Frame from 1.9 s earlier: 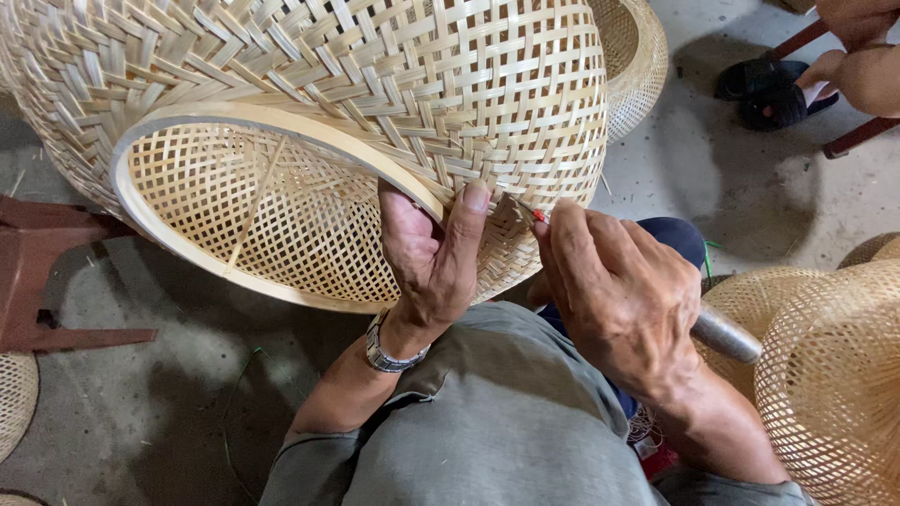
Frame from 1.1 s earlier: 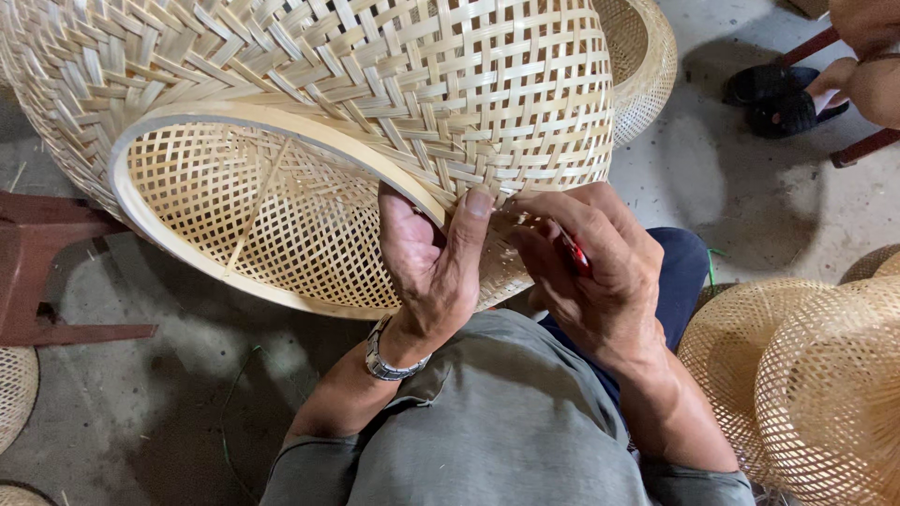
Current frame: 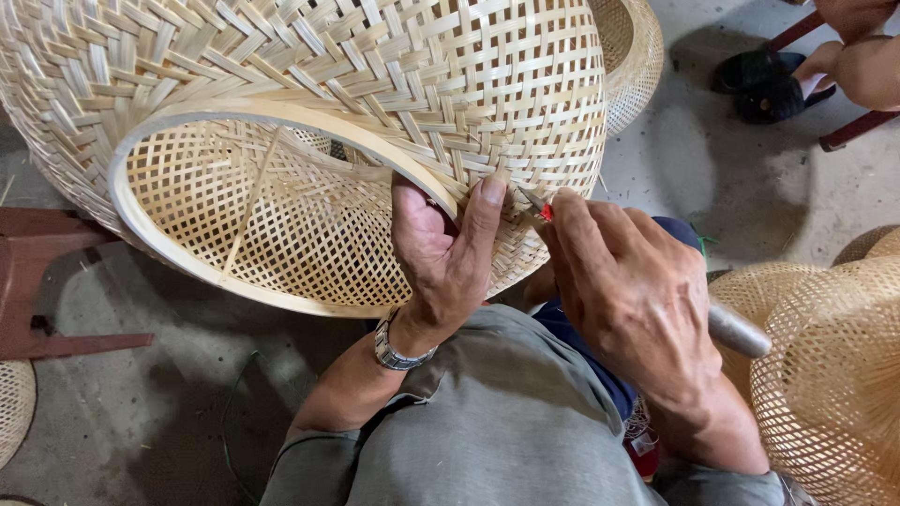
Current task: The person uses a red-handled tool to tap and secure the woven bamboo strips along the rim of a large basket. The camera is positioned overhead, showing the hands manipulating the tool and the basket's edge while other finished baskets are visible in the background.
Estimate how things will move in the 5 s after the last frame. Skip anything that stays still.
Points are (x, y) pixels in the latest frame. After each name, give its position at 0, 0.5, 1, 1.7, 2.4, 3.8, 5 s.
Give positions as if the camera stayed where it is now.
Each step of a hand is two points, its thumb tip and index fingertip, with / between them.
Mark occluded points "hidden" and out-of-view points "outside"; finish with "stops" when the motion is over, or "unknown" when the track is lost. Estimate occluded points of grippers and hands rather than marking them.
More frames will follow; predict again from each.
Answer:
large woven bamboo basket: (321, 124) (317, 126) (316, 122) (319, 120) (317, 118) (321, 94) (309, 94)
red-wrapped knife with metal handle: (633, 271) (636, 271) (617, 267) (629, 269) (630, 258) (569, 232) (557, 225)
left hand: (494, 188)/(464, 153) (493, 189)/(465, 166) (483, 187)/(459, 160) (487, 195)/(466, 163) (482, 192)/(461, 157) (481, 92)/(427, 54) (459, 113)/(399, 74)
right hand: (546, 233)/(562, 202) (542, 232)/(557, 217) (538, 229)/(555, 194) (534, 226)/(550, 208) (547, 220)/(558, 204) (536, 221)/(572, 149) (523, 219)/(572, 140)

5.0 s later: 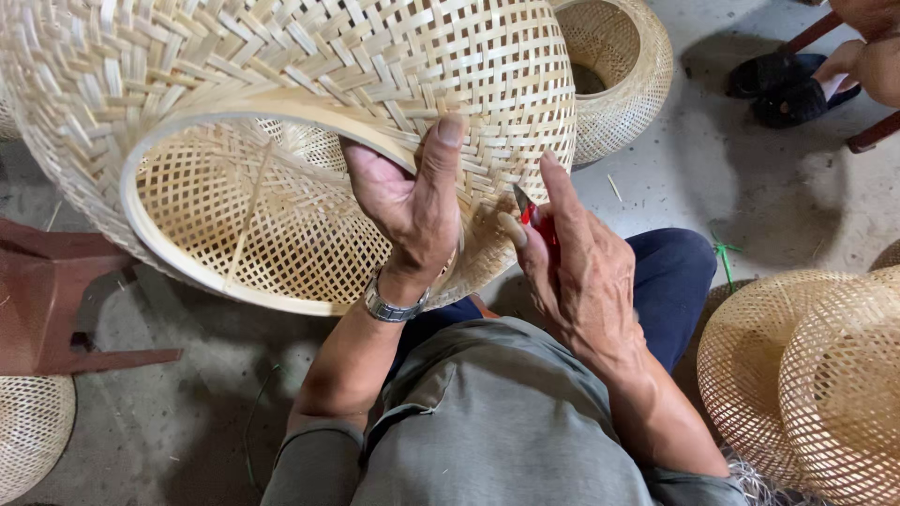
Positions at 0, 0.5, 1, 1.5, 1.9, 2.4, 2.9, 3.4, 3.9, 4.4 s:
large woven bamboo basket: (302, 119) (293, 120) (290, 121) (300, 121) (300, 118) (333, 148) (330, 166) (336, 161) (269, 140) (269, 142)
red-wrapped knife with metal handle: (548, 239) (564, 231) (571, 234) (577, 224) (579, 227) (602, 249) (617, 230) (600, 223) (533, 235) (513, 252)
left hand: (446, 133)/(389, 97) (450, 143)/(398, 108) (456, 144)/(413, 117) (461, 151)/(427, 124) (464, 140)/(434, 124) (440, 155)/(421, 111) (444, 168)/(420, 117) (459, 169)/(435, 118) (414, 150)/(388, 126) (443, 153)/(410, 133)
right hand: (516, 233)/(560, 155) (505, 208)/(544, 117) (499, 210)/(507, 130) (513, 212)/(499, 159) (511, 209)/(500, 168) (528, 243)/(538, 173) (512, 237)/(494, 147) (522, 195)/(494, 149) (524, 243)/(546, 150) (483, 212)/(503, 123)

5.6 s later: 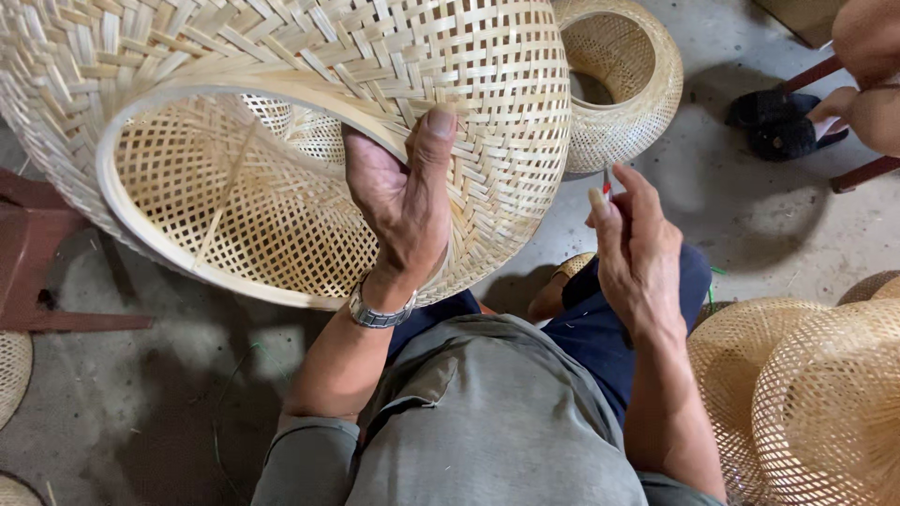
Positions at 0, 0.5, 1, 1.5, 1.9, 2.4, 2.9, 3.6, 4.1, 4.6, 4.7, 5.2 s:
large woven bamboo basket: (295, 112) (307, 113) (304, 118) (309, 122) (317, 122) (325, 133) (357, 145) (355, 147) (360, 143) (335, 130) (334, 126) (305, 115)
red-wrapped knife with metal handle: (610, 204) (550, 232) (591, 248) (563, 233) (638, 195) (632, 241) (653, 220) (676, 230) (685, 218) (582, 281) (628, 242) (546, 225)
left hand: (438, 125)/(402, 87) (457, 142)/(429, 121) (473, 145)/(437, 115) (476, 149)/(440, 111) (460, 141)/(436, 120) (456, 156)/(429, 122) (462, 159)/(449, 119) (467, 162)/(453, 117) (471, 158)/(458, 114) (457, 150)/(445, 116) (455, 147)/(439, 117) (454, 130)/(432, 124)
right hand: (597, 197)/(616, 160) (514, 235)/(549, 139) (518, 228)/(513, 161) (530, 216)/(540, 170) (615, 183)/(655, 120) (532, 227)/(537, 140) (547, 224)/(498, 174) (548, 226)/(532, 145) (575, 214)/(508, 172) (525, 270)/(495, 244) (579, 216)/(579, 162) (519, 216)/(556, 122)

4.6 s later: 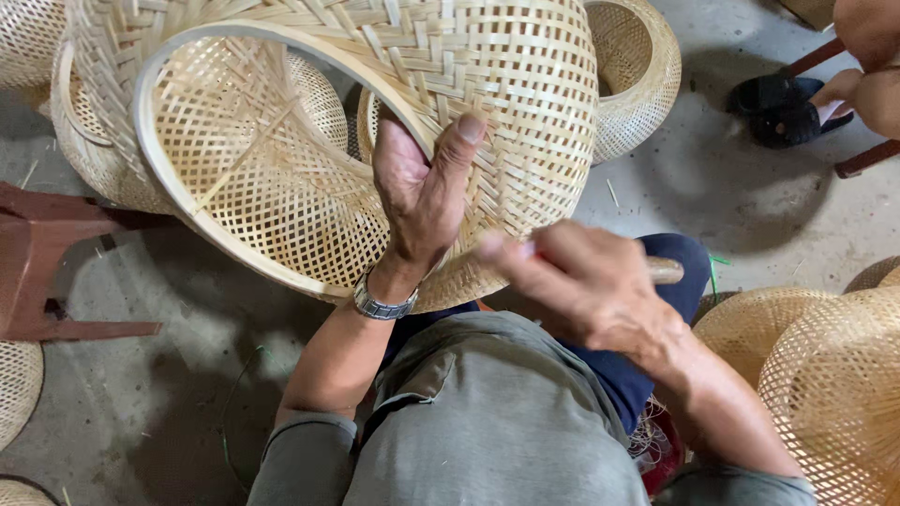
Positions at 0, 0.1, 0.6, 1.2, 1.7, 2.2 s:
large woven bamboo basket: (345, 112) (344, 109) (314, 98) (312, 95) (306, 103) (303, 111)
red-wrapped knife with metal handle: (591, 263) (636, 224) (553, 209) (553, 197) (538, 196) (520, 179)
left hand: (467, 132)/(453, 100) (464, 130)/(447, 101) (462, 113)/(440, 109) (454, 112)/(437, 104) (462, 125)/(442, 110) (440, 137)/(452, 127)
right hand: (532, 255)/(503, 227) (587, 200)/(587, 144) (526, 200)/(563, 105) (521, 187)/(568, 90) (502, 193)/(542, 89) (498, 183)/(526, 106)

